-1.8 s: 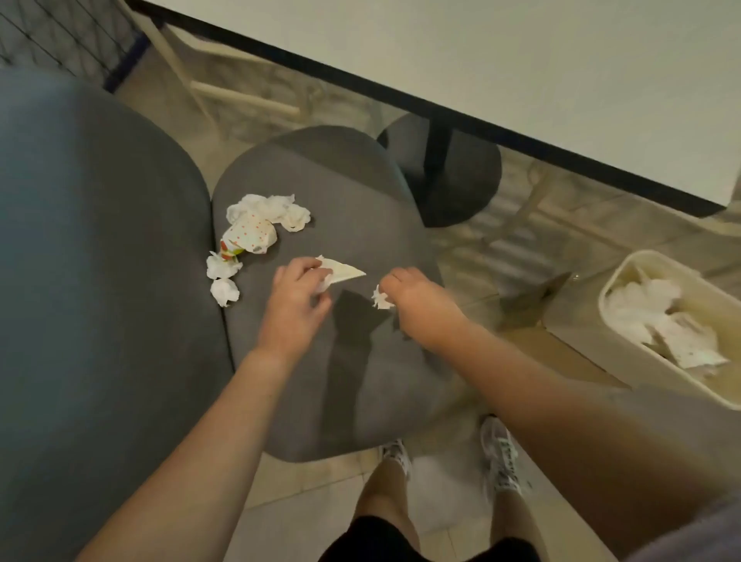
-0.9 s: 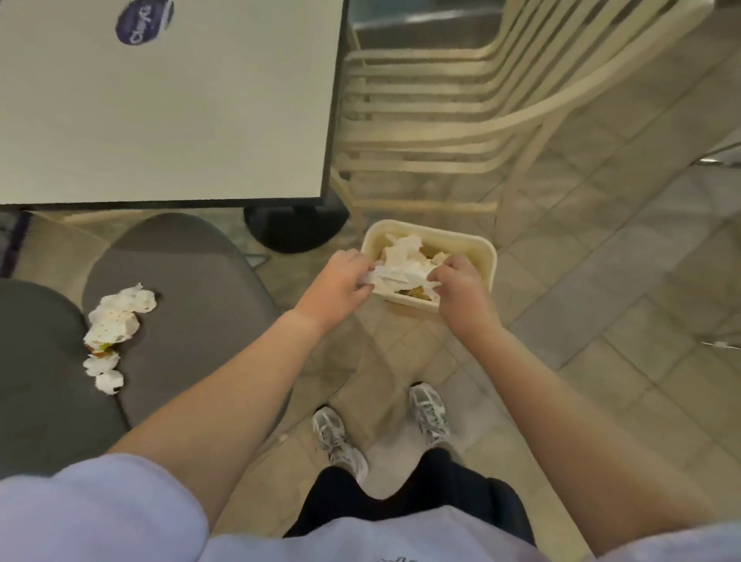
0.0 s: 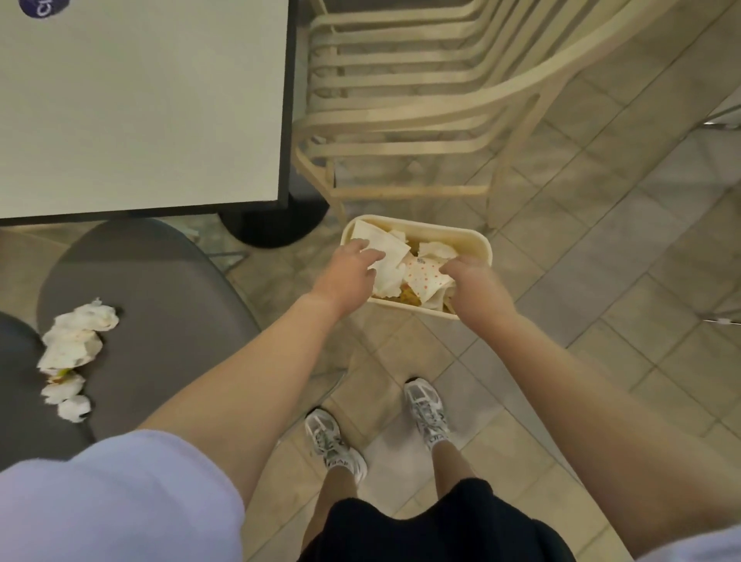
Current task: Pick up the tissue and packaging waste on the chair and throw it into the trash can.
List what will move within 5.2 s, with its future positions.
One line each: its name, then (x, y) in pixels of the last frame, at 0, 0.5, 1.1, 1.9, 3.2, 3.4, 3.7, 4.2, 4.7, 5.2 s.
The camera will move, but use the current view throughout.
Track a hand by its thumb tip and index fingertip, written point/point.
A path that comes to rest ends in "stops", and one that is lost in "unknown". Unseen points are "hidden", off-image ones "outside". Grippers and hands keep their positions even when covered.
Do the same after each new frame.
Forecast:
pair of white tissue wads: (68, 397) (68, 397) (68, 397) (68, 397) (85, 400) (82, 402) (80, 388) (216, 303) (384, 264) (404, 269)
flattened dotted paper cup: (71, 349) (71, 349) (71, 349) (71, 349) (70, 354) (73, 363) (85, 356) (240, 272) (425, 254) (432, 263)
left hand: (370, 266)/(381, 248) (394, 267)/(403, 264) (350, 264)/(362, 251) (72, 415)/(73, 384) (97, 407)/(88, 395) (100, 411)/(86, 396) (100, 400)/(81, 382) (231, 312)/(221, 299) (393, 281)/(387, 243) (407, 287)/(411, 291)
right hand: (466, 287)/(443, 265) (431, 286)/(422, 261) (398, 268)/(398, 268) (96, 375)/(88, 350) (97, 362)/(80, 360) (106, 372)/(85, 368) (136, 374)/(107, 368) (264, 306)/(256, 294) (427, 293)/(431, 285) (434, 276)/(431, 271)

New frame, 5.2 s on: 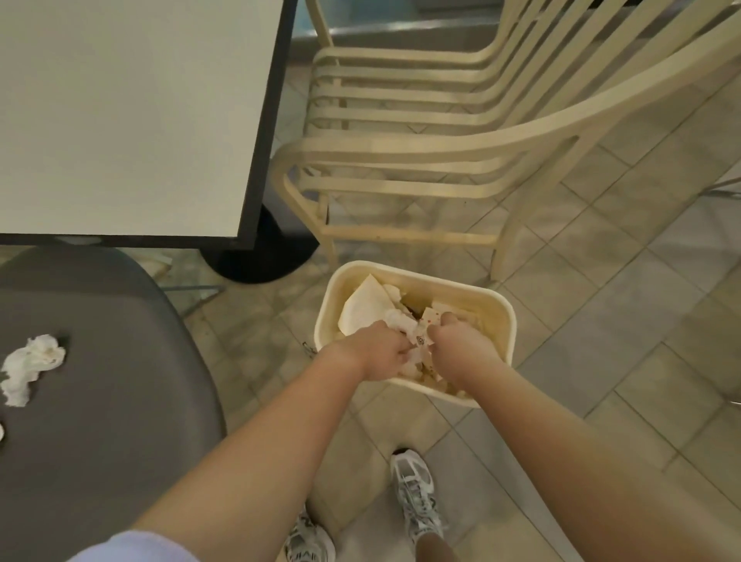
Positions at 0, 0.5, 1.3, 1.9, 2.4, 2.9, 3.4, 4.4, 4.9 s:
long crumpled white tissue: (19, 373) (19, 373) (19, 373) (43, 373) (57, 423) (160, 365) (356, 315) hidden hidden
crumpled cream tissue: (45, 352) (45, 352) (45, 352) (54, 368) (91, 401) (186, 356) (391, 318) hidden hidden
left hand: (405, 354)/(409, 358) (306, 330)/(327, 318) outside (36, 384)/(43, 376) (32, 441)/(48, 429) (137, 387)/(148, 381) (343, 325)/(353, 309) (331, 318)/(351, 315) (165, 367)/(183, 358)
right hand: (438, 341)/(434, 333) (350, 322)/(355, 335) (16, 386)/(11, 364) (70, 368)/(62, 368) (112, 393)/(102, 385) (203, 356)/(201, 340) (399, 327)/(394, 302) (379, 356)/(378, 345) (197, 364)/(197, 345)

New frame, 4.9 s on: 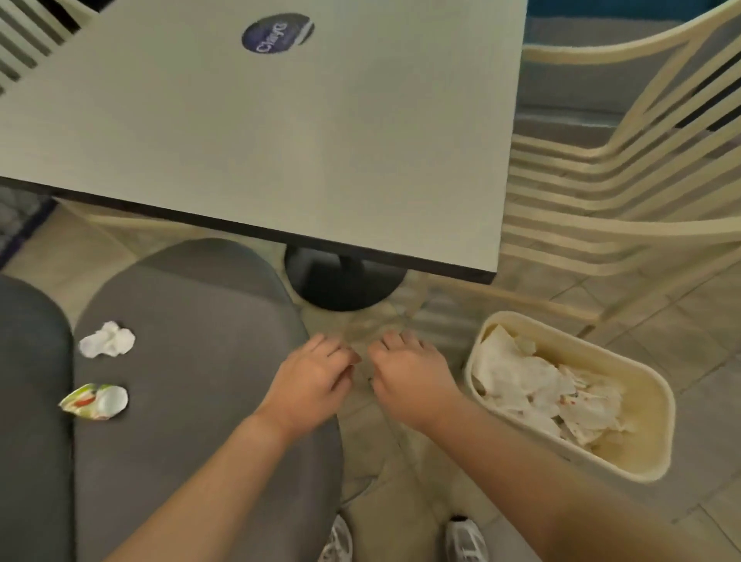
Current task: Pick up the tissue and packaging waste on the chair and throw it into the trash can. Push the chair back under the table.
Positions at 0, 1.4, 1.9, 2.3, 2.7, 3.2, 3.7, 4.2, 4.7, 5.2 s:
crushed green patterned cup: (95, 402) (110, 395) (128, 408) (194, 409) (312, 395) (514, 377) (554, 379) (554, 361) stops
round crumpled white tissue: (106, 341) (103, 338) (165, 383) (222, 387) (342, 372) (544, 367) (572, 419) (564, 376) hidden hidden
left hand: (350, 372)/(355, 368) (129, 392)/(110, 372) (141, 413)/(127, 386) (198, 421)/(201, 383) (324, 417)/(319, 366) (532, 408)/(524, 346) (569, 406)/(552, 367) (565, 353)/(559, 340) (431, 403)/(431, 378) outside
right hand: (377, 376)/(373, 358) (129, 357)/(93, 343) (181, 382)/(170, 378) (234, 392)/(223, 375) (349, 379)/(340, 360) (557, 384)/(548, 364) (586, 416)/(580, 427) (571, 369)/(571, 376) (476, 399)/(477, 375) outside

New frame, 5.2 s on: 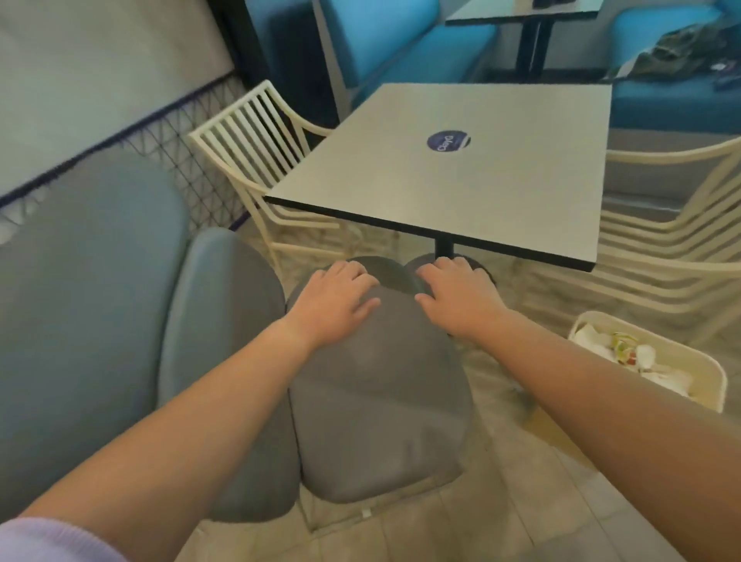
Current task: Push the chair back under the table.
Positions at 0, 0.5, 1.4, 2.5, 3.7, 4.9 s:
gray upholstered chair: (278, 388) (278, 388) (278, 388) (115, 366) (118, 404) (106, 421)
left hand: (378, 296)/(376, 278) (114, 235)/(117, 211) outside (60, 251)/(71, 220) (13, 321)/(58, 264) outside/(26, 321)
right hand: (416, 287)/(418, 268) (198, 228)/(205, 207) outside outside/(24, 276) outside/(38, 335) outside/(86, 437)

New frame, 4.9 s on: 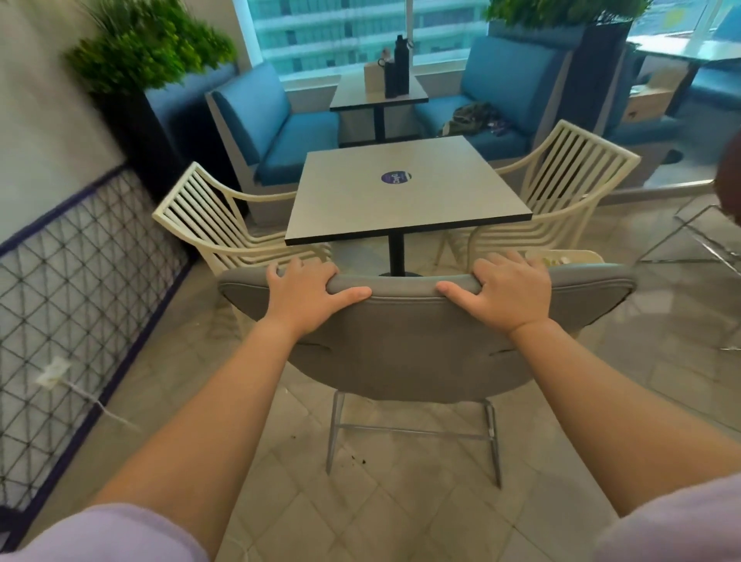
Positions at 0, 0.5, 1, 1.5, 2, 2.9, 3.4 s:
gray upholstered chair: (417, 338) (442, 336) (433, 335) (439, 309) (442, 278) (435, 260) (420, 255)
left hand: (367, 285)/(339, 289) (414, 286)/(384, 262) (429, 284)/(391, 269) (439, 260)/(401, 250) (437, 231)/(403, 225) (428, 211)/(395, 216) (389, 178)/(385, 194)
right hand: (442, 280)/(482, 292) (473, 275)/(497, 269) (455, 283)/(484, 269) (463, 259)/(486, 245) (460, 231)/(479, 221) (457, 204)/(470, 206) (434, 180)/(442, 181)

